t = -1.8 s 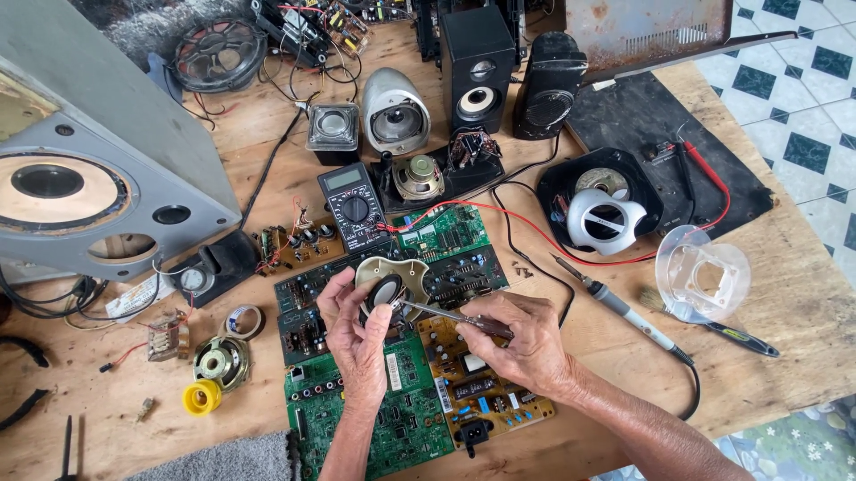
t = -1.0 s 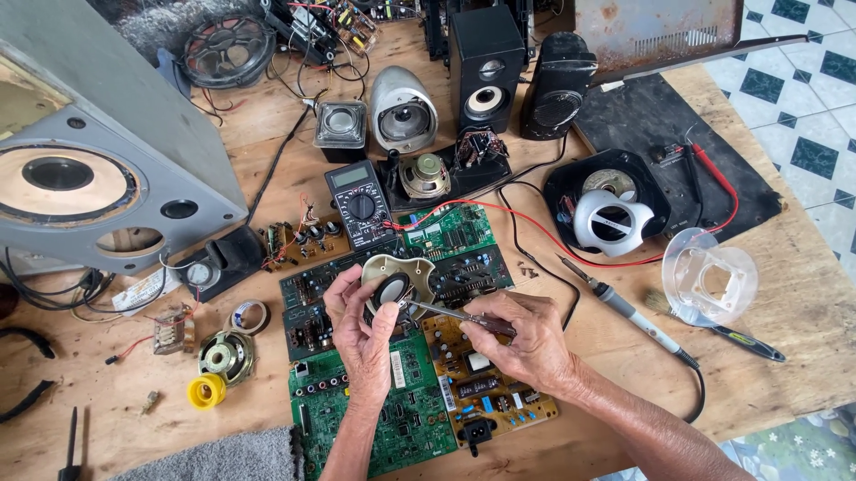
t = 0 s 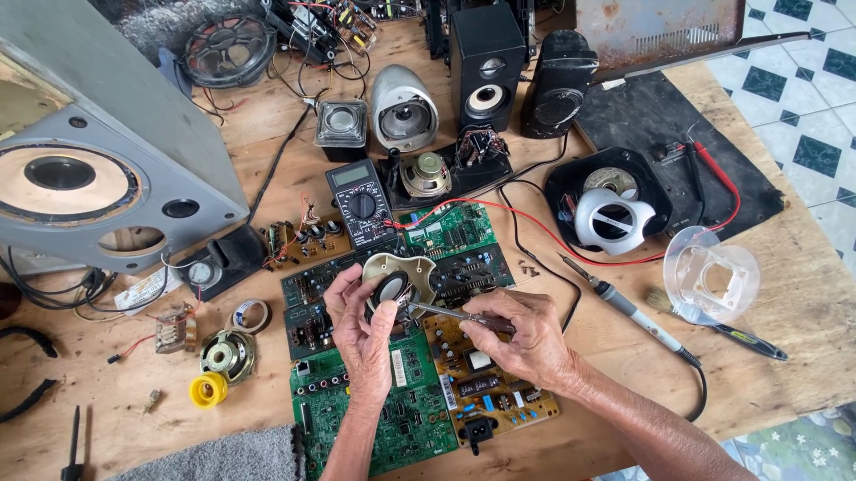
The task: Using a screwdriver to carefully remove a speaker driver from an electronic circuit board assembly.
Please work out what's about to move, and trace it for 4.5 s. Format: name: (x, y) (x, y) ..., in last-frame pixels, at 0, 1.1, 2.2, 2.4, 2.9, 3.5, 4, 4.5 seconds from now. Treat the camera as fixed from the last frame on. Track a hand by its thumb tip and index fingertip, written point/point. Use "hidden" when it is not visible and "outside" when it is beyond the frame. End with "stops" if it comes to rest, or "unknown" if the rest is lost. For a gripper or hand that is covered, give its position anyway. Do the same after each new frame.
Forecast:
screwdriver with translucent handle: (463, 315) (456, 321) (470, 318) (466, 319) (485, 309) (471, 314) stops
right hand: (462, 324)/(468, 308) (457, 329)/(464, 314) (471, 321)/(472, 314) (466, 321)/(466, 314) (483, 316)/(488, 305) (472, 322)/(478, 308) stops

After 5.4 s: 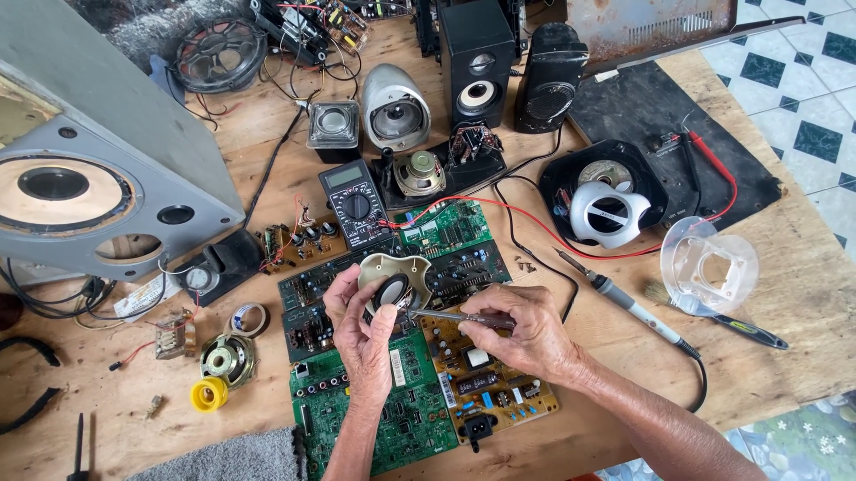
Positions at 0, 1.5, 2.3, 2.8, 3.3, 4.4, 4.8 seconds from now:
screwdriver with translucent handle: (461, 317) (475, 303) (462, 307) (461, 308) (459, 309) (466, 313) (468, 309)
right hand: (460, 324)/(466, 312) (472, 310)/(477, 304) (457, 316)/(461, 306) (457, 315)/(461, 307) (455, 317)/(460, 307) (463, 320)/(470, 310) (468, 317)/(472, 305)

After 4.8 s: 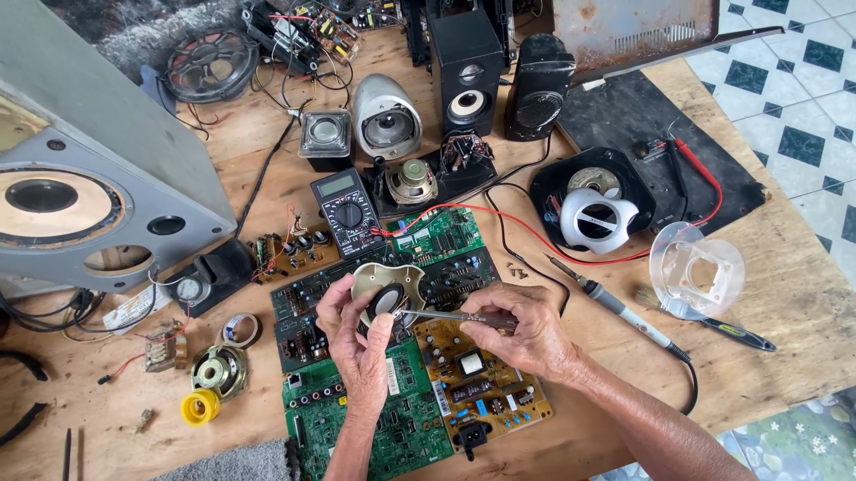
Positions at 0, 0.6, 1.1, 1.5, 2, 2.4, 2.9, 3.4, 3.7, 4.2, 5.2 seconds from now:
screwdriver with translucent handle: (461, 317) (447, 297) (409, 304) (396, 304) (402, 269) (409, 260) (397, 259) (402, 258) (402, 261) (405, 262) (411, 256)
cream plastic speaker housing: (389, 291) (386, 292) (383, 292) (381, 292) (372, 295) (377, 297) (381, 299) stops
left hand: (387, 318)/(378, 292) (385, 319)/(373, 292) (387, 317)/(376, 293) (384, 313)/(376, 291) (379, 313)/(373, 284) (383, 313)/(373, 282) (382, 324)/(369, 282) (395, 340)/(374, 278) (389, 337)/(357, 278) (388, 329)/(364, 290) (393, 323)/(373, 278)
right hand: (461, 325)/(465, 313) (472, 308)/(468, 299) (413, 302)/(404, 299) (401, 299)/(398, 293) (403, 281)/(410, 292) (413, 279)/(424, 296) (397, 287)/(414, 295) (404, 286)/(414, 300) (403, 291)/(411, 303) (407, 294)/(416, 304) (413, 285)/(425, 298)

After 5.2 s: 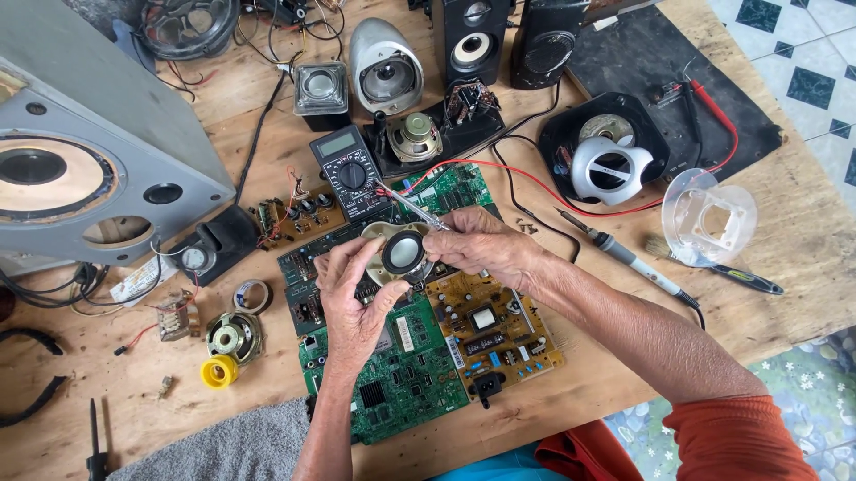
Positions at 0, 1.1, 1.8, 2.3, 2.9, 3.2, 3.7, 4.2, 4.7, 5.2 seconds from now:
screwdriver with translucent handle: (420, 212) (450, 260) (447, 266) (450, 266) (446, 266) (445, 265) (448, 263) (476, 262) (589, 266) (609, 278)
left hand: (406, 280)/(384, 236) (387, 272)/(372, 240) (390, 273)/(375, 240) (395, 273)/(377, 243) (393, 273)/(373, 241) (397, 274)/(378, 244) (397, 276)/(377, 247) (394, 272)/(376, 245) (393, 275)/(368, 245) (391, 274)/(369, 246)
right hand: (423, 242)/(436, 255) (453, 252)/(471, 274) (450, 259)/(469, 279) (458, 257)/(475, 277) (456, 260)/(469, 277) (455, 254)/(472, 272) (449, 263)/(469, 259) (483, 261)/(503, 264) (596, 270)/(603, 265) (616, 282)/(627, 282)

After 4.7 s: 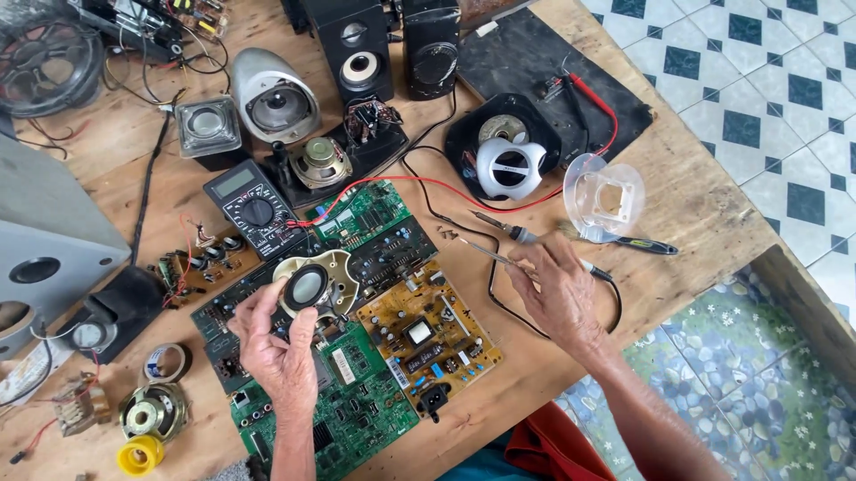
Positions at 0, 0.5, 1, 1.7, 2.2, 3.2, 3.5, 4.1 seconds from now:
screwdriver with translucent handle: (506, 261) (530, 267) hidden hidden hidden hidden hidden hidden
small speaker driver with black rim and silver cone: (306, 286) (307, 286) (310, 286) (297, 286) (293, 280) (278, 266) (280, 266) (230, 236)
cream plastic speaker housing: (317, 285) (318, 285) (317, 287) (307, 297) (303, 292) (310, 295) (317, 293) (296, 292)
left hand: (312, 309)/(280, 282) (311, 308)/(282, 283) (315, 310)/(282, 281) (304, 310)/(269, 280) (301, 310)/(254, 276) (351, 338)/(263, 269) (338, 334)/(283, 263) (317, 320)/(255, 249)
right hand: (512, 264)/(518, 258) (537, 270)/(546, 268) (406, 293)/(394, 266) (338, 292)/(294, 280) (330, 276)/(284, 275) (299, 257)/(277, 259) (309, 255)/(278, 257) (244, 228)/(238, 231)

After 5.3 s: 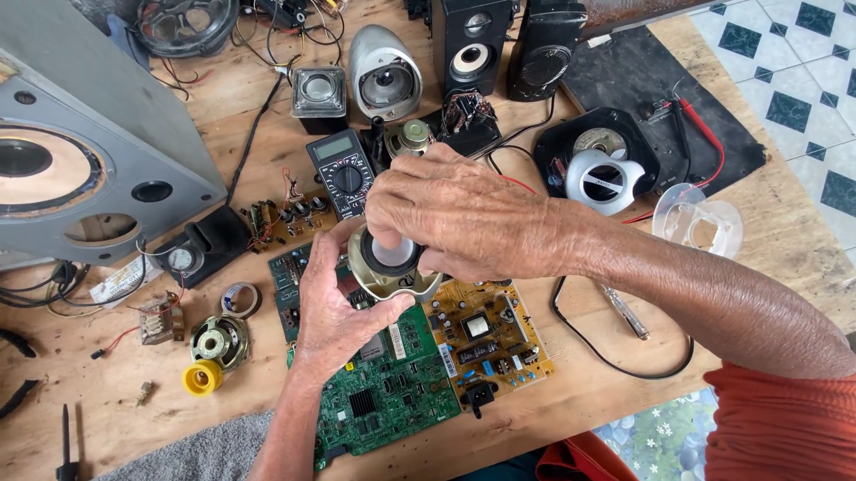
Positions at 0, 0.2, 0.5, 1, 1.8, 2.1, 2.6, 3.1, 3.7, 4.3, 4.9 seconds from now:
small speaker driver with black rim and silver cone: (392, 250) (395, 251) (398, 251) (394, 256) (397, 273) (399, 280) (401, 288) (396, 291) (396, 295) (392, 299) (401, 299)
cream plastic speaker housing: (392, 266) (394, 266) (391, 268) (387, 270) (385, 283) (387, 288) (389, 297) (386, 299) (385, 303) (389, 298) (397, 299)
left hand: (408, 296)/(370, 228) (408, 298)/(371, 230) (408, 299)/(359, 231) (417, 296)/(353, 236) (419, 304)/(347, 252) (422, 309)/(350, 259) (424, 317)/(352, 270) (424, 318)/(351, 272) (421, 321)/(346, 277) (420, 323)/(342, 278) (426, 327)/(352, 276)
right hand: (445, 248)/(401, 241) (444, 253)/(407, 241) (437, 270)/(410, 236) (431, 279)/(407, 244) (433, 284)/(410, 266) (436, 283)/(408, 269) (404, 298)/(388, 272) (408, 292)/(387, 276) (407, 308)/(380, 278) (434, 318)/(392, 245) (436, 338)/(394, 248)

